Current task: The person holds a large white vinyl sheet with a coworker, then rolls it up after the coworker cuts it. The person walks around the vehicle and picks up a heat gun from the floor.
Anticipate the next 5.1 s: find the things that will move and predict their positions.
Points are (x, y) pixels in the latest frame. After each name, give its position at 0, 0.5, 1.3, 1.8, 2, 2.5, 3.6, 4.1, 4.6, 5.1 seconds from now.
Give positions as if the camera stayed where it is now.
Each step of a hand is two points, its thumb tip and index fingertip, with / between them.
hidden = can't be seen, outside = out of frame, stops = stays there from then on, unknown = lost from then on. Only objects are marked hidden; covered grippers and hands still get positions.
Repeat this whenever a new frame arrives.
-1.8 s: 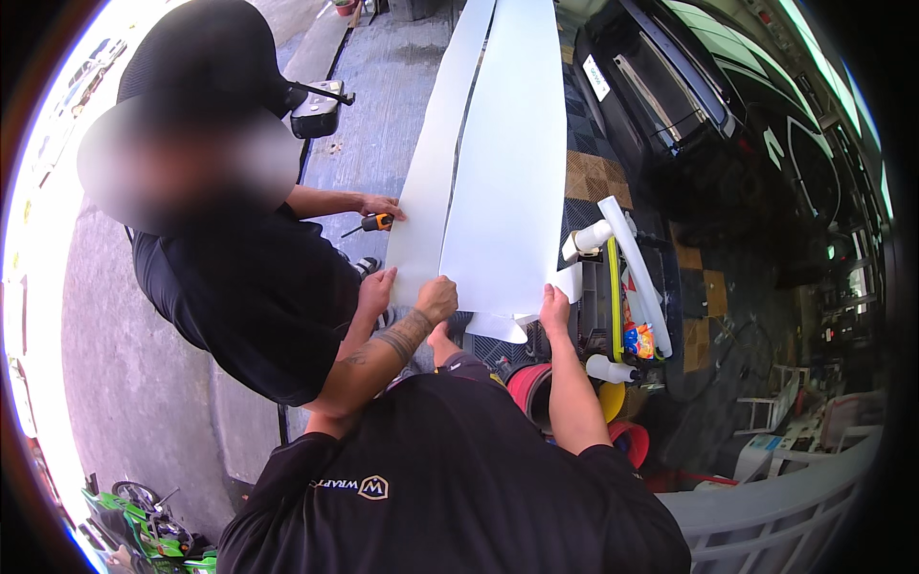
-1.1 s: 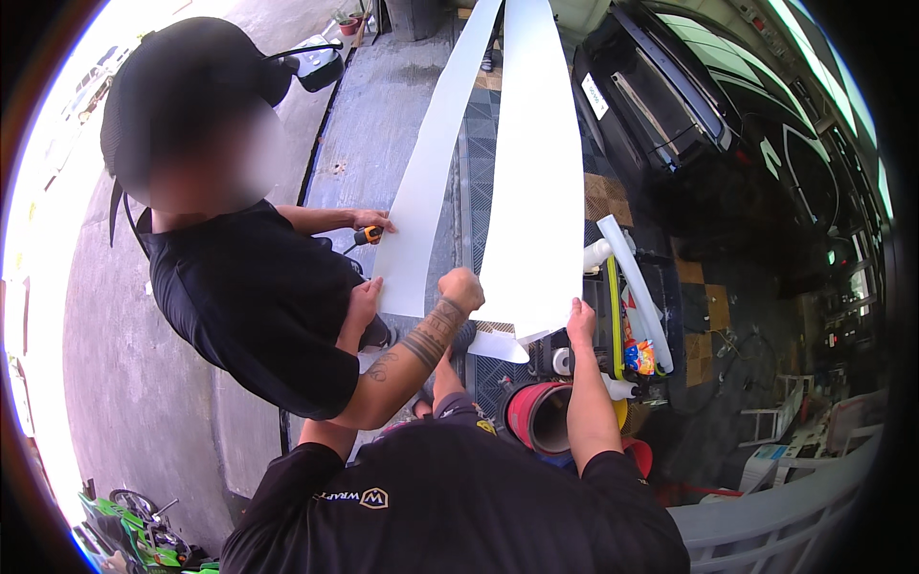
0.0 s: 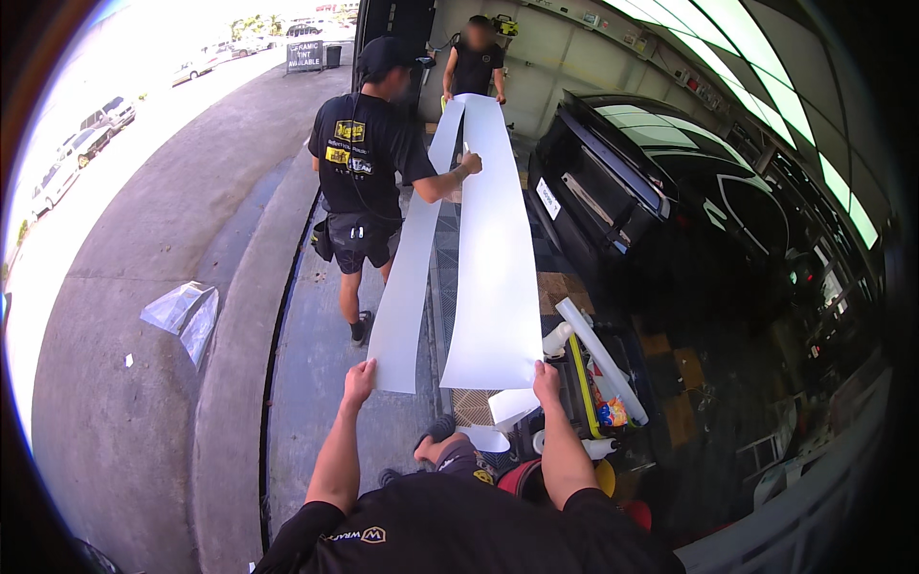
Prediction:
wide white vinyl sheet: (495, 247) (491, 249) (495, 249) (499, 247) (498, 250) (497, 252) (503, 253) (524, 258) (512, 250) (513, 235)
narrow white vinyl strip: (416, 244) (412, 247) (419, 241) (415, 244) (416, 247) (415, 250) (406, 254) (399, 254) (392, 254) (433, 237)
left hand: (374, 360)/(375, 368) (368, 358)/(370, 365) (371, 359)/(375, 369) (371, 360)/(375, 369) (371, 359)/(376, 369) (374, 360)/(380, 373) (369, 363)/(375, 375) (360, 379)/(365, 390) (350, 392)/(350, 405) (361, 386)/(357, 396)

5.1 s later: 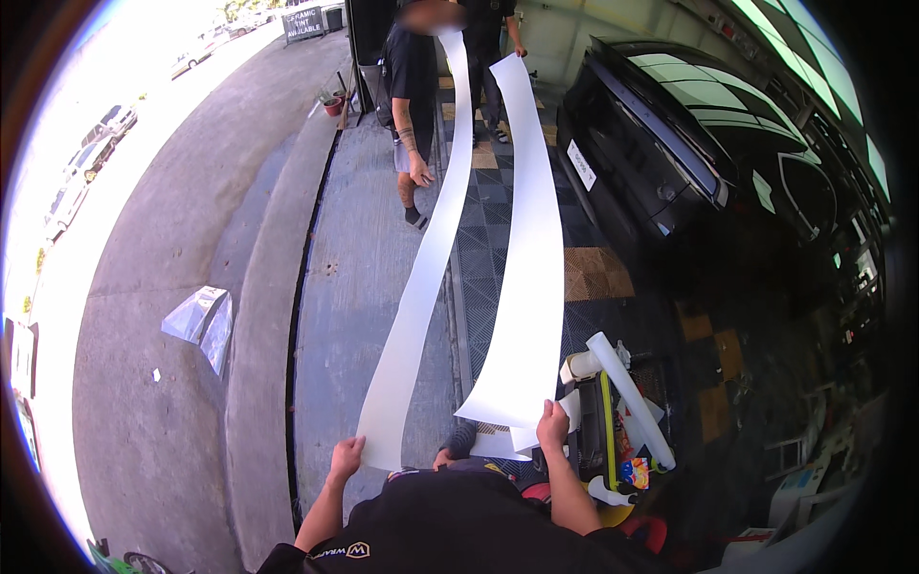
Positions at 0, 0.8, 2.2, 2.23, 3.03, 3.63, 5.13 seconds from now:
wide white vinyl sheet: (536, 247) (530, 244) (500, 219) (502, 219) (496, 172) (507, 157) (521, 212)
narrow white vinyl strip: (432, 258) (404, 218) (618, 101) stops
left hand: (363, 438)/(361, 443) (364, 388)/(361, 396) (423, 308)/(432, 293) (423, 308)/(431, 289) (429, 291)/(435, 272) (439, 251)/(438, 244) (414, 245)/(419, 249)
right hand: (548, 401)/(547, 410) (541, 394)/(542, 405) (543, 364)/(528, 366) (543, 365)/(528, 368) (561, 300)/(549, 313) (563, 281)/(563, 287) (512, 311)/(509, 318)

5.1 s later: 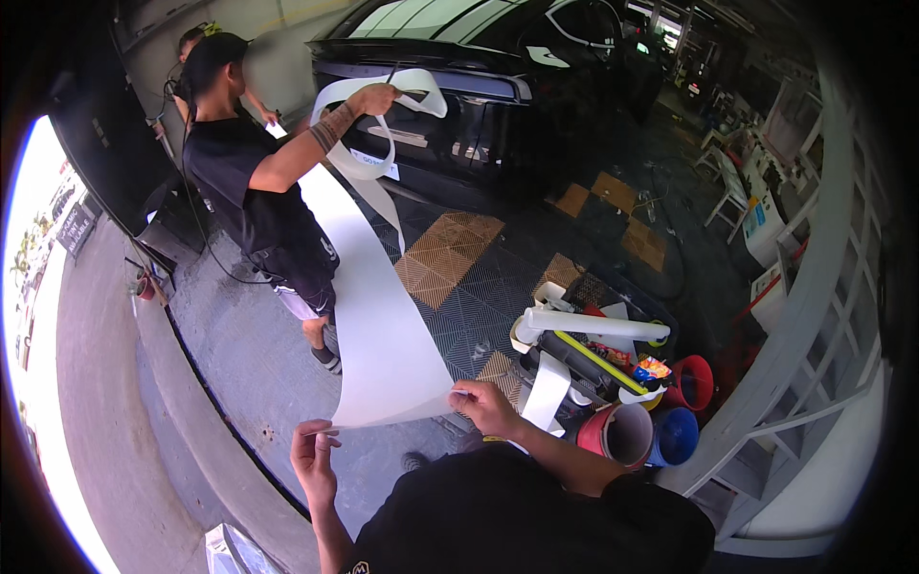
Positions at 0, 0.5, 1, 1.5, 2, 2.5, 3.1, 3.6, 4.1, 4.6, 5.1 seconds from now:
wide white vinyl sheet: (373, 309) (407, 308) (425, 301) (422, 354) (399, 368) (389, 378) (399, 356) (413, 330) (414, 324) (383, 334) (354, 368)
left hand: (322, 431)/(328, 428) (365, 415)/(370, 412) (395, 412)/(395, 413) (377, 429)/(377, 437) (373, 444)/(370, 447) (365, 441)/(370, 444) (356, 433)/(359, 433) (382, 400)/(380, 396) (388, 412)/(388, 411) (347, 414)/(357, 416) (374, 432)/(374, 433)
right hand: (448, 398)/(450, 403) (483, 384)/(481, 394) (508, 370)/(506, 380) (489, 393)/(491, 403) (484, 403)/(486, 413) (485, 393)/(484, 398) (473, 392)/(470, 396) (495, 338)/(490, 344) (494, 342)/(491, 349) (481, 322)/(475, 329) (491, 342)/(488, 350)

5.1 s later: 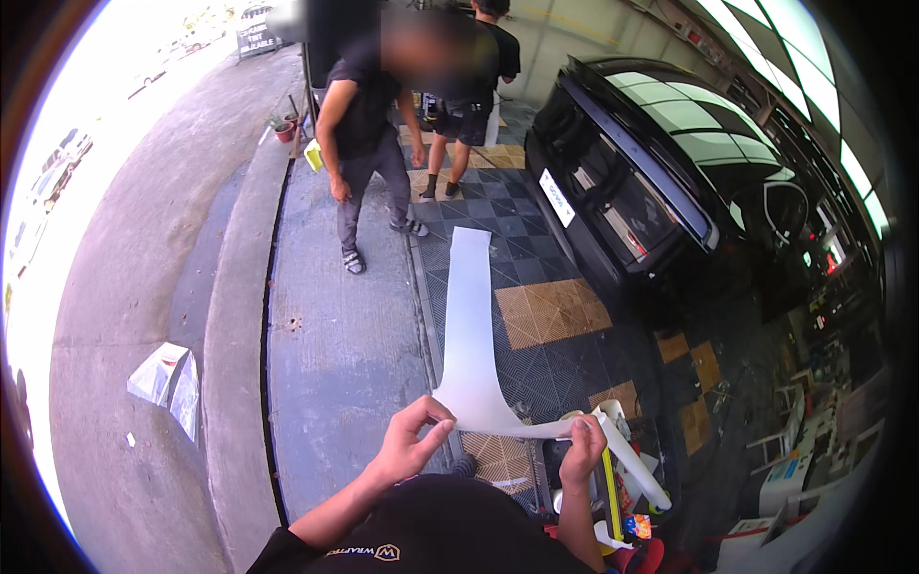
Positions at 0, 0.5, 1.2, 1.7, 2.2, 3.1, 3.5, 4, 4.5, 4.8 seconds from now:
wide white vinyl sheet: (470, 359) (416, 358) (424, 348) (424, 329) (416, 311) (454, 316) (470, 328) (498, 348) (504, 348) (494, 337)
left hand: (450, 422)/(447, 422) (459, 426)/(459, 419) (432, 425)/(434, 422) (412, 421)/(414, 420) (411, 414)/(406, 382) (496, 453)/(504, 427) (520, 458)/(527, 436) (531, 451)/(542, 428) (515, 445)/(536, 412) (511, 436)/(517, 424)
right hand: (581, 420)/(571, 424) (585, 428)/(578, 426) (583, 435)/(573, 435) (555, 445)/(544, 447) (466, 411)/(453, 414) (503, 435)/(478, 444) (524, 443)/(504, 451) (541, 441)/(519, 445) (532, 445)/(508, 439) (526, 435)/(504, 435)

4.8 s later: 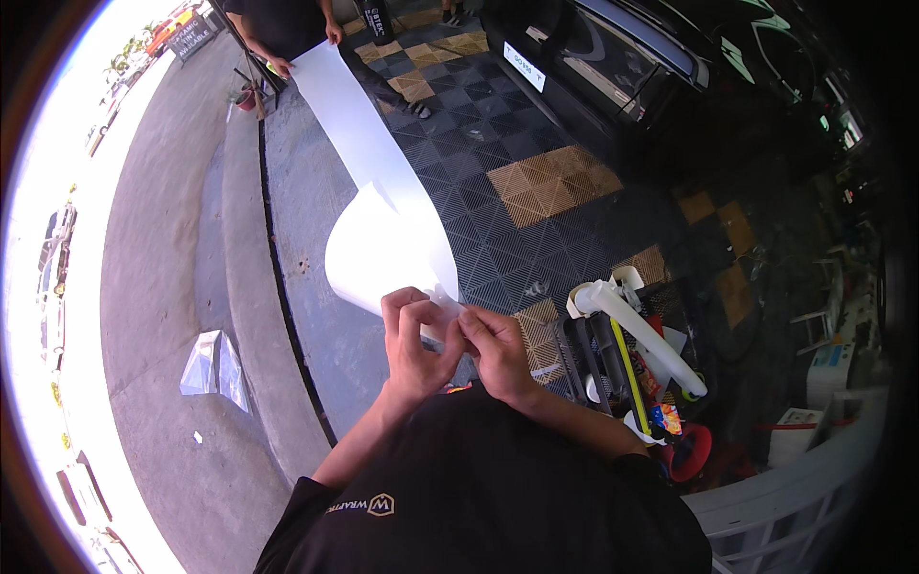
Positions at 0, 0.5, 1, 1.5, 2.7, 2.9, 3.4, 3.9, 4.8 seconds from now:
wide white vinyl sheet: (395, 208) (381, 215) (337, 250) (385, 194) (409, 242) (421, 228) (474, 159) (434, 178) (384, 233)
clear plastic film: hidden (360, 343) hidden hidden (415, 353) (414, 341) hidden hidden hidden
left hand: (446, 317)/(442, 302) (370, 389)/(369, 393) (398, 402)/(396, 410) (329, 310)/(335, 293) (333, 408)/(344, 411) (340, 393)/(349, 396) (365, 288)/(346, 247) (432, 338)/(440, 278) (398, 388)/(393, 359)
right hand: (467, 315)/(444, 318) (542, 201)/(527, 210) (531, 165)/(515, 171) (454, 252)/(444, 257) (765, 55)/(755, 51) (760, 79)/(747, 71) (547, 244)/(532, 248) (502, 298)/(489, 302) (441, 379)/(436, 370)

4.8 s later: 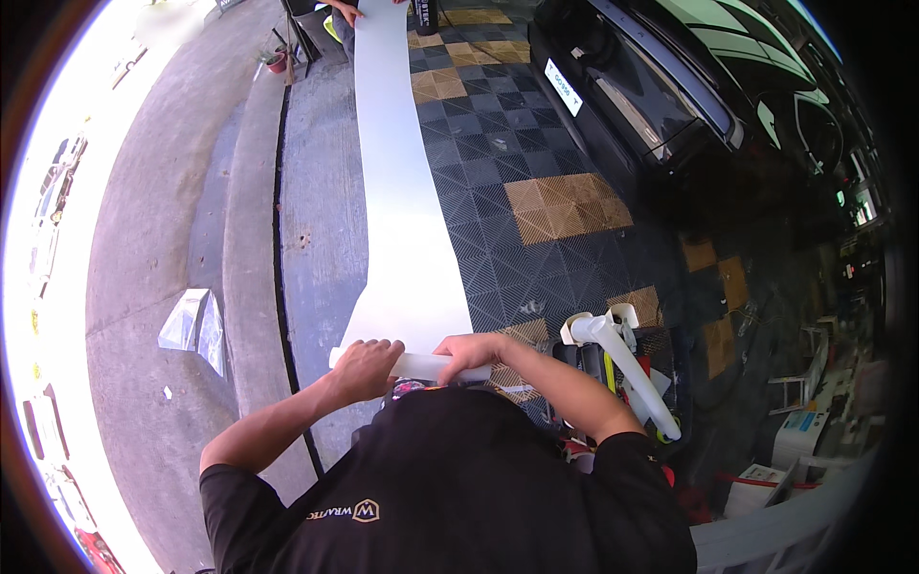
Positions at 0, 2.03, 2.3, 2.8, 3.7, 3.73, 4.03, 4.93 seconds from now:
wide white vinyl sheet: (406, 230) (361, 212) (359, 203) (355, 214) (331, 200) stops
left hand: (393, 386)/(393, 356) (360, 357)/(358, 334) (353, 355)/(352, 326) (345, 342)/(349, 316) (329, 302)/(337, 277) (328, 303)/(336, 279) (330, 297)/(334, 273) (348, 300)/(349, 287)
right hand: (438, 385)/(432, 375) (395, 357)/(384, 336) (381, 355)/(376, 334) (383, 340)/(375, 322) (348, 298)/(360, 285) (349, 299)/(361, 285) (350, 298)/(357, 281) (341, 282)/(352, 284)

